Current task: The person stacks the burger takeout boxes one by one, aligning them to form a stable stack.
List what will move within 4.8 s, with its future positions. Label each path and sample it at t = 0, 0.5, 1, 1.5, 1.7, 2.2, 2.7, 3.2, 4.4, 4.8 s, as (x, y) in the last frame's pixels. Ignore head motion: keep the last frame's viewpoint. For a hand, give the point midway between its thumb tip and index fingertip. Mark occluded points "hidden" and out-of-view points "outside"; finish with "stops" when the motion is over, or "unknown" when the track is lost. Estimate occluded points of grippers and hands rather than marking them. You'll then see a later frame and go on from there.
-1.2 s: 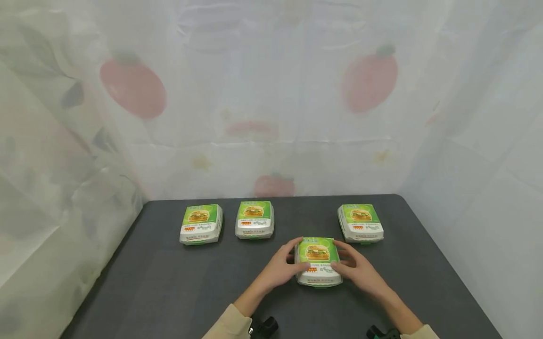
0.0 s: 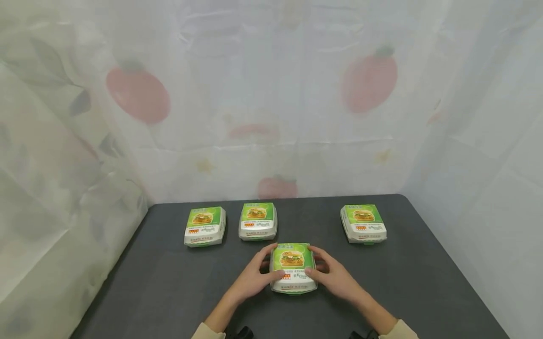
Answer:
green and white burger box: (364, 223) (364, 223) (364, 223) (364, 223) (363, 223) (364, 224) (358, 219) (346, 219) (314, 248) (313, 249)
right hand: (301, 258) (329, 238) (359, 222) (371, 218) (371, 220) (373, 222) (370, 217) (358, 217) (324, 243) (323, 245)

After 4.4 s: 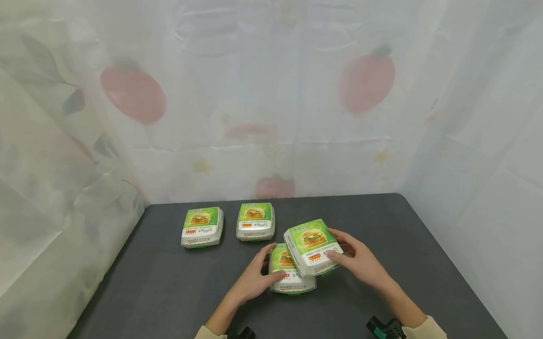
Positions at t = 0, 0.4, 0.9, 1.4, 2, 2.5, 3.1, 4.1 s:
green and white burger box: (312, 248) (311, 249) (310, 249) (305, 249) (296, 253) stops
left hand: (274, 257) (274, 258) (276, 254) (283, 254) (275, 253) (274, 253) (270, 253) (244, 219)
right hand: (323, 243) (321, 245) (320, 246) (315, 250) (307, 257) stops

